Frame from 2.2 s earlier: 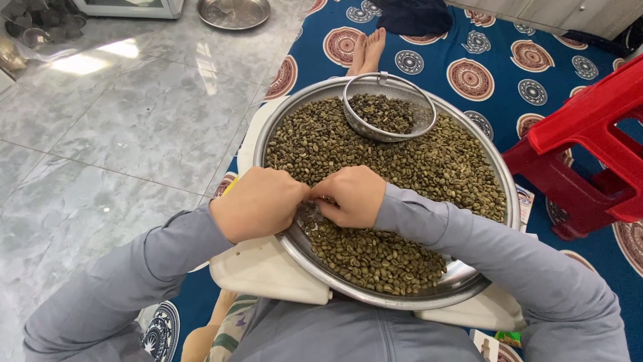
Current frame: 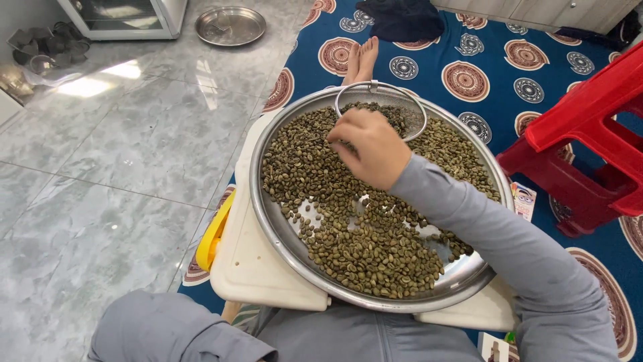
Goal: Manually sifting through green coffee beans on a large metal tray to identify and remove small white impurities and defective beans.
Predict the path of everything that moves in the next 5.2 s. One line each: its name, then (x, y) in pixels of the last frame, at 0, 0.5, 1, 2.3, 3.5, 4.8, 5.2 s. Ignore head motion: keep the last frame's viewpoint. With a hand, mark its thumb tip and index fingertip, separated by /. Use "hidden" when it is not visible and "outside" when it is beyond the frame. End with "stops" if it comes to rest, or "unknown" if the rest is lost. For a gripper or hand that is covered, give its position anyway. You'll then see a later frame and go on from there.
right hand: (337, 142)/(330, 142) (313, 189)/(318, 188) (320, 198)/(316, 196) (331, 196)/(330, 192) (346, 181)/(342, 191) (337, 208)/(335, 206) (335, 205)/(339, 203)

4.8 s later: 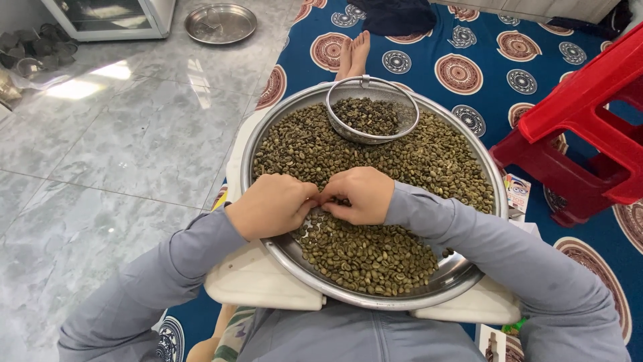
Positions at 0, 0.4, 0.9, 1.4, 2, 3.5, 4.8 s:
left hand: (309, 203)/(307, 201) (310, 206)/(309, 203) (300, 159)/(307, 171) (288, 182)/(300, 189) (275, 199)/(270, 201) (271, 199)/(272, 200) (266, 132)/(275, 156)
right hand: (328, 205)/(326, 203) (326, 203)/(330, 200) (353, 166)/(347, 171) (323, 194)/(317, 191) (330, 170)/(325, 178) (314, 195)/(316, 192) (290, 155)/(284, 155)

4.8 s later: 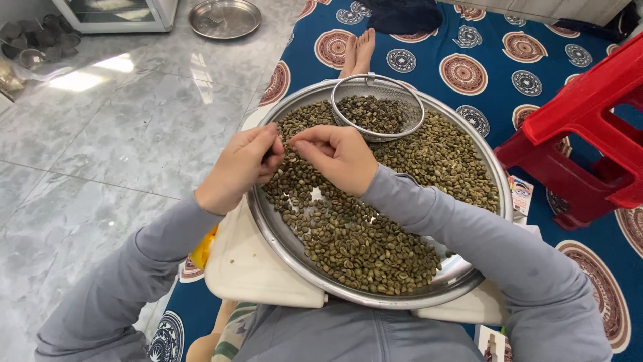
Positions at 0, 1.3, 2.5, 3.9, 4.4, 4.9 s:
left hand: (275, 128)/(283, 153) (273, 205)/(274, 206) (278, 169)/(270, 183) (251, 147)/(255, 152) (264, 170)/(273, 186) (279, 202)/(279, 205)
right hand: (298, 153)/(291, 152) (305, 208)/(301, 202) (297, 197)/(292, 191) (299, 201)/(291, 198) (291, 201)/(288, 195) (307, 183)/(304, 179)

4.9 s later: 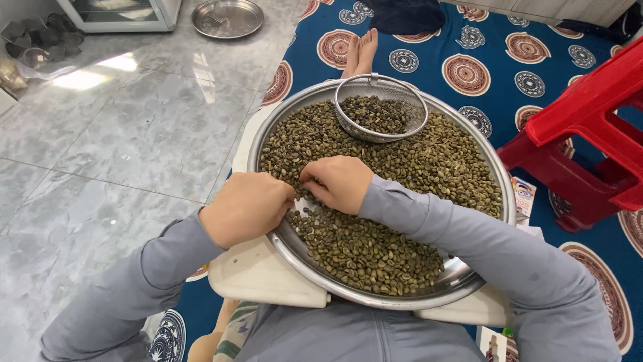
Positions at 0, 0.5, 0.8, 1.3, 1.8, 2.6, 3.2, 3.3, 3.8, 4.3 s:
green coffee bean: hidden hidden hidden hidden hidden hidden (355, 181) (363, 182) (382, 182) hidden
left hand: (280, 201)/(280, 204) (281, 200)/(278, 201) (275, 171)/(276, 177) (286, 189)/(281, 192) (284, 191)/(281, 192) (277, 178)/(285, 186) (335, 182)/(343, 174) (347, 177)/(355, 168) (372, 184)/(375, 182) (350, 199)/(345, 207)
right hand: (308, 182)/(305, 179) (307, 197)/(306, 192) (300, 199)/(302, 193) (311, 168)/(308, 170) (328, 152)/(338, 164) (304, 234)/(302, 232) (363, 185)/(356, 188) (369, 183)/(363, 189) (387, 185)/(382, 191) (410, 169)/(401, 169)

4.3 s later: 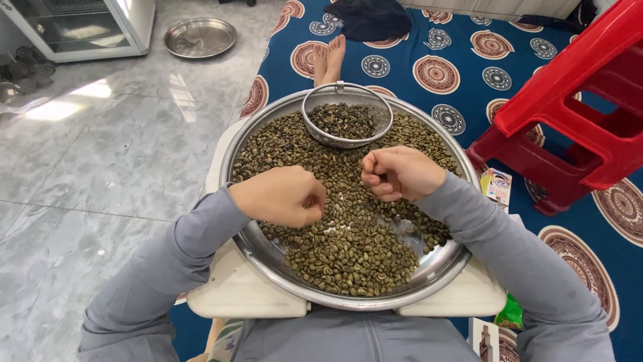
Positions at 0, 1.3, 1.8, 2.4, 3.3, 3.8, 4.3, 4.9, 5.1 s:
left hand: (318, 205)/(314, 213) (322, 203)/(325, 203) (320, 213)/(322, 213) (303, 235)/(303, 234) (293, 177)/(297, 176) (340, 64)/(339, 71) (325, 168)/(328, 168) (283, 238)/(292, 243) (285, 206)/(287, 211)
right hand: (374, 170)/(365, 171) (344, 220)/(344, 213) (345, 219)/(345, 220) (354, 173)/(352, 185) (366, 139)/(364, 149) (372, 57)/(358, 65) (358, 191)/(351, 190) (374, 224)/(366, 231) (356, 195)/(353, 199)

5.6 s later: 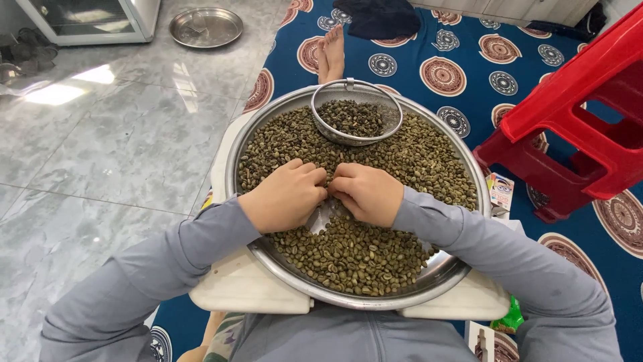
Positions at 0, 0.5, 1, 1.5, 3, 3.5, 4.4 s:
left hand: (323, 195)/(315, 195) (307, 184)/(309, 186) (289, 197)/(298, 200) (295, 216)/(295, 218) (310, 206)/(303, 214) (296, 163)/(302, 172) (293, 199)/(295, 202)
right hand: (337, 192)/(338, 193) (332, 198)/(336, 196) (334, 191)/(334, 190) (337, 191)/(338, 192) (337, 195)/(340, 193) (349, 185)/(340, 196) (340, 208)/(343, 205)

